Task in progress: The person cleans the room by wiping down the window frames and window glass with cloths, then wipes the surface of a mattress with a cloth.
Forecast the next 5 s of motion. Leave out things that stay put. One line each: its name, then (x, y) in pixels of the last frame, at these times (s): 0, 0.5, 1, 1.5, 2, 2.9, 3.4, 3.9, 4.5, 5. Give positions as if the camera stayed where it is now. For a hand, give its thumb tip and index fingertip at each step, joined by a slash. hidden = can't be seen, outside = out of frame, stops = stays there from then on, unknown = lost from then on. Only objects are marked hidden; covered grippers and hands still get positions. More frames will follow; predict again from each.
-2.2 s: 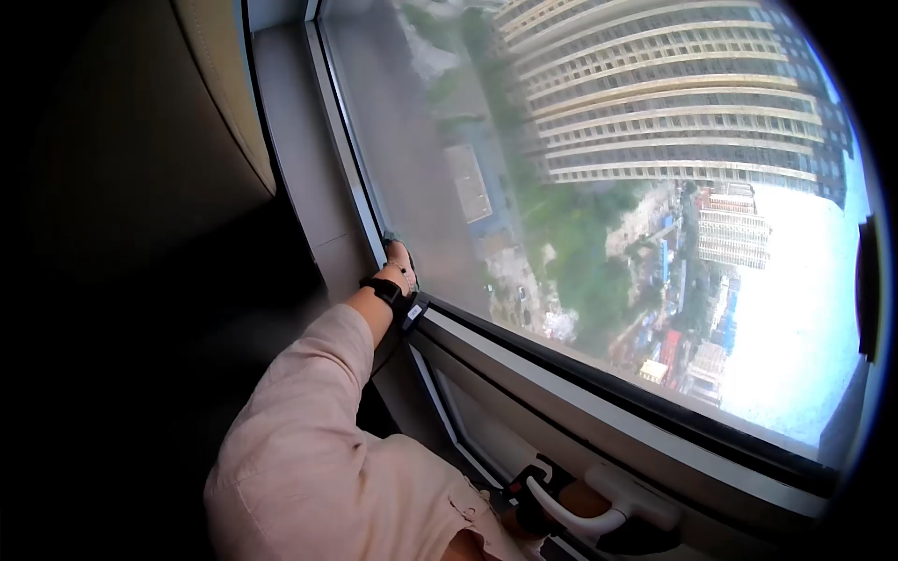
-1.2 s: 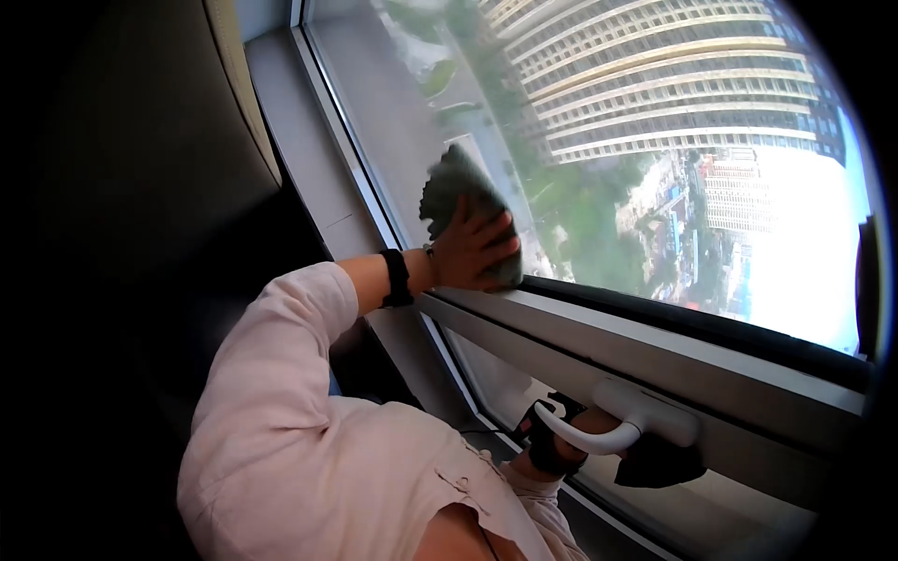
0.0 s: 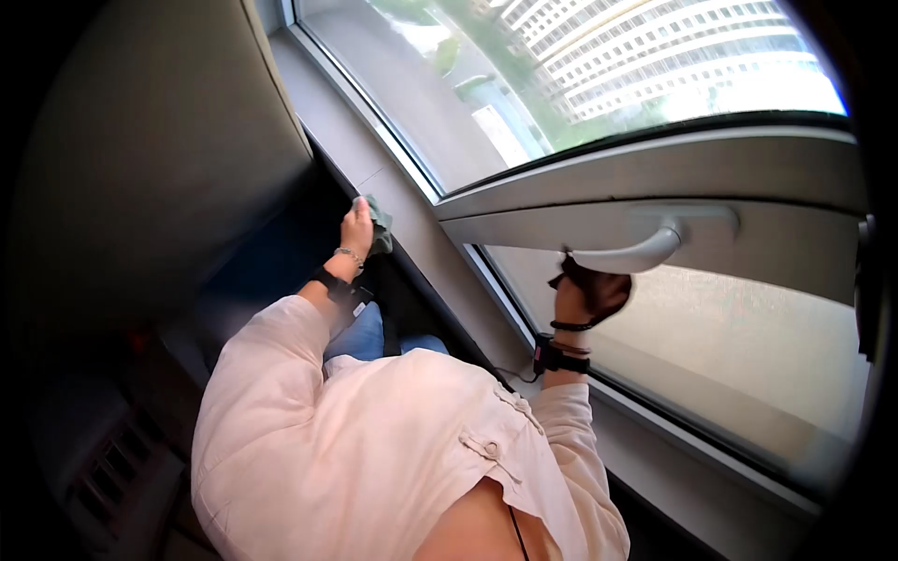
green cloth: (376, 227) (355, 245) (367, 260) (333, 281) (393, 274) (544, 169) (545, 170) (542, 171) (544, 183) (545, 192)
dark brown cloth: (598, 289) (631, 270) (694, 313) (676, 285) (646, 272) (586, 224) (613, 238) (597, 234) (575, 271) (650, 388)
left hand: (360, 197)/(370, 206) (333, 229)/(352, 221) (334, 250)/(359, 241) (314, 286)/(311, 264) (359, 278)/(361, 236) (545, 183)/(565, 172) (544, 184)/(559, 168) (542, 184)/(554, 164) (549, 198)/(564, 181) (545, 193)/(560, 173)
right hand: (586, 269)/(616, 263) (606, 272)/(628, 270) (682, 271)/(706, 278) (651, 267)/(676, 275) (628, 270)/(646, 267) (577, 227)/(578, 212) (592, 227)/(610, 225) (586, 220)/(597, 218) (563, 264)/(585, 259) (643, 359)/(647, 367)

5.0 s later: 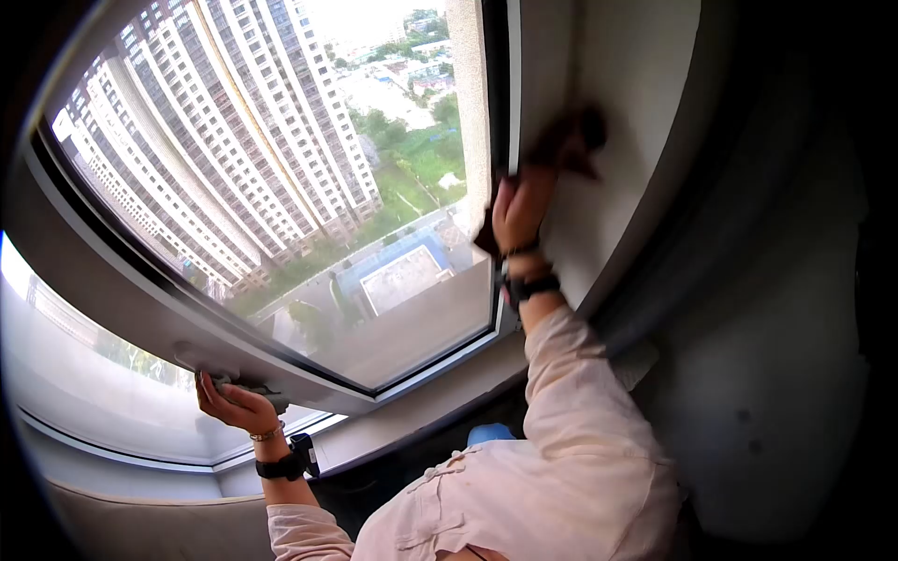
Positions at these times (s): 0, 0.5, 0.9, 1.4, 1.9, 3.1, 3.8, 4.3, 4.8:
green cloth: (224, 386) (207, 400) (164, 356) (246, 413) (243, 399) (257, 396) (266, 393) stops
dark brown cloth: (554, 157) (561, 106) (528, 153) (455, 122) (278, 276) (417, 230) (520, 176) (475, 341) (385, 381)
left hand: (222, 387)/(202, 370) (205, 374)/(181, 359) (147, 289)/(115, 311) (238, 381)/(200, 390) (221, 382)/(197, 378) (228, 380)/(207, 371) (233, 383)/(211, 372) (222, 389)/(204, 375) (223, 388)/(202, 379)
right hand: (504, 179)/(519, 169) (496, 126)/(508, 120) (493, 154)/(497, 123) (413, 140)/(412, 106) (285, 300)/(261, 279) (403, 233)/(430, 174) (463, 188)/(473, 202) (484, 321)/(477, 321) (383, 366)/(375, 373)

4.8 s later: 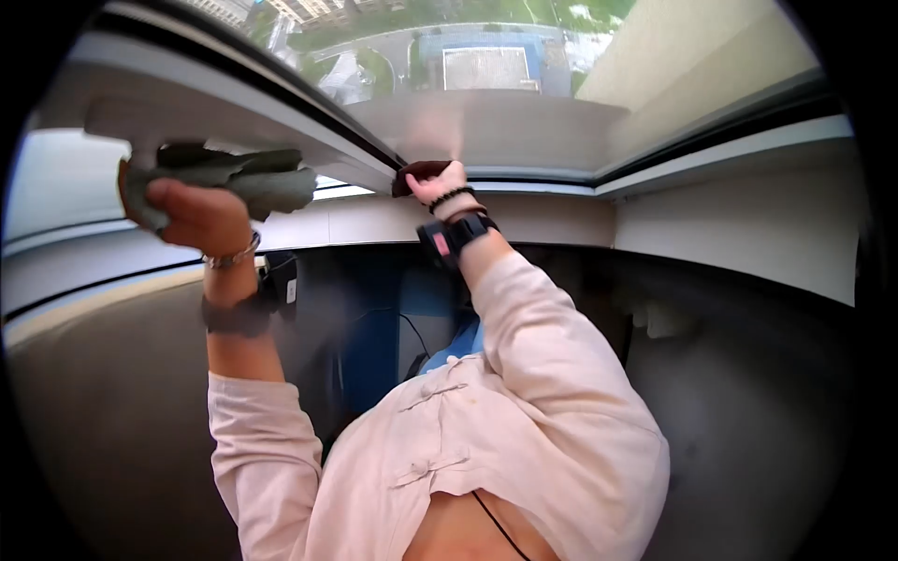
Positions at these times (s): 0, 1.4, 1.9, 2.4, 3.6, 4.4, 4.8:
green cloth: (224, 182) (92, 196) (366, 222) (344, 302) (352, 378) (194, 324) (58, 246)
dark brown cloth: (421, 177) outside hidden (289, 115) (327, 179) outside (333, 25)
left hand: (154, 183)/(136, 167) (79, 187)/(87, 133) (344, 197)/(352, 188) (316, 310)/(337, 295) (331, 392)/(353, 384) (180, 335)/(181, 301) unknown

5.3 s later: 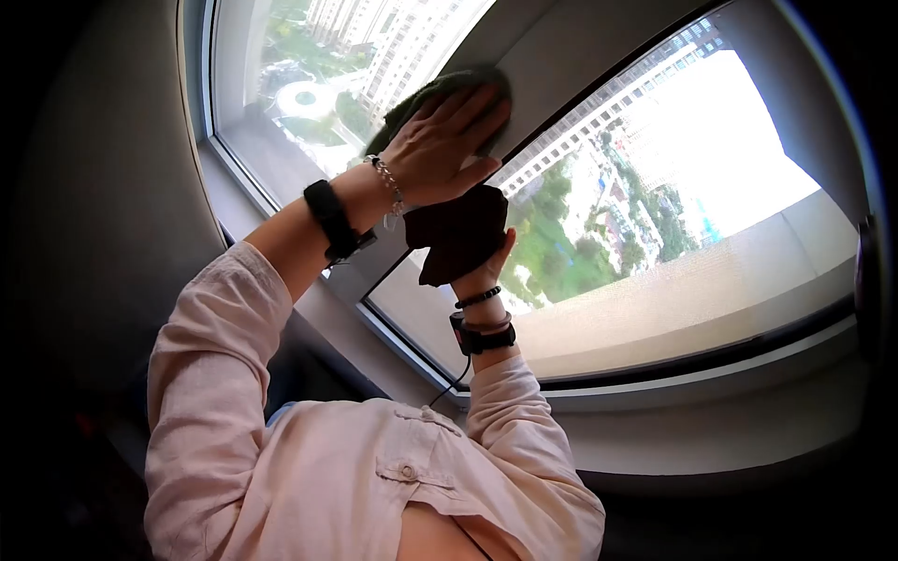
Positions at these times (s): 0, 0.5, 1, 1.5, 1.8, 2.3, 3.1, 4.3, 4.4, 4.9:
green cloth: (438, 109) (409, 99) (348, 176) (324, 283) (322, 274) (342, 235) (403, 169) (391, 147) (381, 161) (394, 180)
dark brown cloth: (457, 231) (459, 255) (487, 266) (495, 273) (488, 269) (485, 268) (474, 276) (481, 359) stops
left hand: (505, 153)/(514, 100) (453, 125)/(460, 80) (372, 207)/(377, 175) (334, 260)/(327, 265) (342, 257)/(331, 255) (391, 268)/(374, 247) (486, 214)/(464, 155) (384, 144)/(380, 136) (372, 154)/(370, 153) (391, 189)/(385, 180)
right hand: (515, 231)/(475, 202) (470, 254)/(470, 221) (541, 274)/(515, 236) (547, 276)/(508, 244) (539, 267)/(499, 237) (538, 266)/(497, 237) (525, 259)/(489, 227) (469, 347)/(481, 349) (467, 349)/(478, 354) (491, 336)/(487, 339)

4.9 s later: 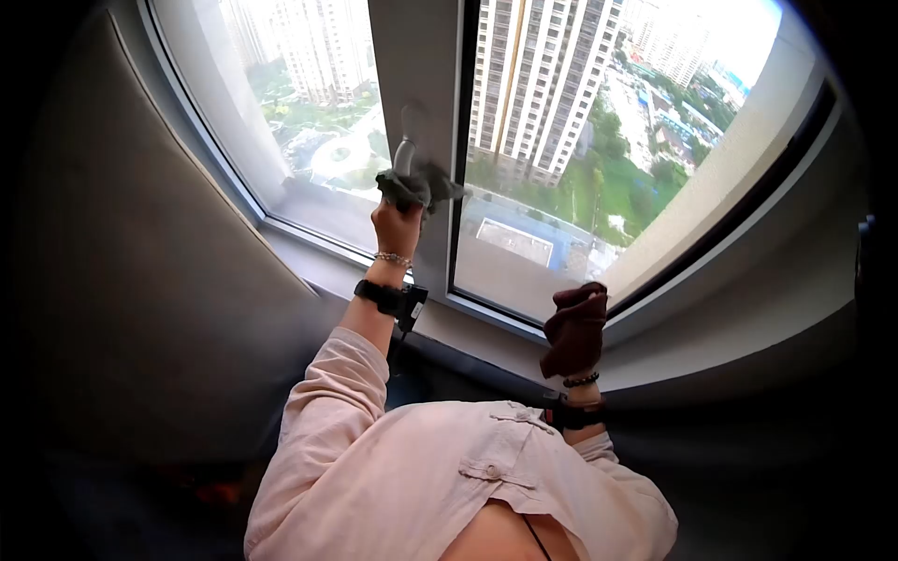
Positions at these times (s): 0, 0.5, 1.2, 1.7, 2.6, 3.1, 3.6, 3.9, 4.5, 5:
green cloth: (415, 188) (422, 285) (338, 367) (325, 408) (307, 479) (280, 511) (232, 533) (214, 544) (145, 517) (103, 485)
dark brown cloth: (575, 328) (539, 193) (447, 222) (376, 388) (281, 456) (198, 431) (96, 368) (125, 422) (125, 449) (111, 435)
left hand: (417, 198)/(407, 192) (413, 282)/(415, 279) (327, 368)/(317, 357) (363, 387)/(376, 385) (309, 476)/(304, 470) (257, 506)/(259, 500) (213, 531)/(214, 525) (196, 543)/(199, 537) (134, 512)/(133, 505) (89, 442)/(85, 430)
right hand: (576, 299)/(573, 304) (540, 167)/(543, 156) (431, 194)/(434, 182) (358, 381)/(349, 389) (271, 432)/(272, 443) (206, 438)/(200, 420) (91, 387)/(89, 357) (126, 432)/(118, 413) (124, 452)/(110, 435) (107, 432)/(99, 418)

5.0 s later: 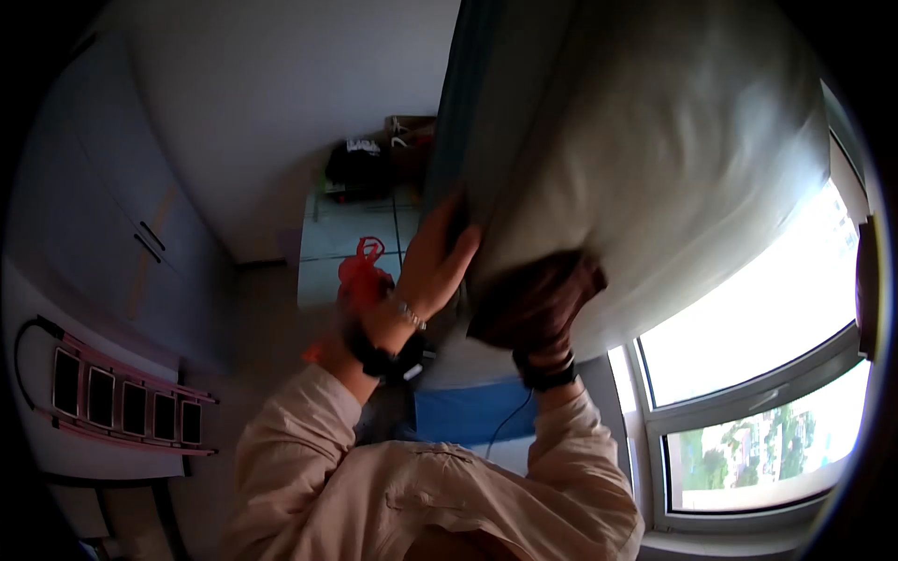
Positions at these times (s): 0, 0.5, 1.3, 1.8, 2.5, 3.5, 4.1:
green cloth: (376, 304) (514, 154) (417, 195) (469, 96) (471, 297) (449, 287) (456, 294)
dark brown cloth: (537, 300) (514, 329) (591, 300) (561, 297) (700, 247) (716, 243) (573, 281)
left hand: (474, 239)/(454, 204) (506, 167)/(502, 112) (399, 170)/(412, 181) (456, 125)/(474, 109) (496, 277)/(492, 243) (437, 230)/(458, 213) (454, 226)/(479, 226)
right hand: (525, 283)/(552, 263) (479, 318)/(503, 284) (589, 292)/(589, 280) (561, 278)/(583, 251) (683, 220)/(716, 216) (672, 221)/(687, 203) (562, 252)/(594, 226)

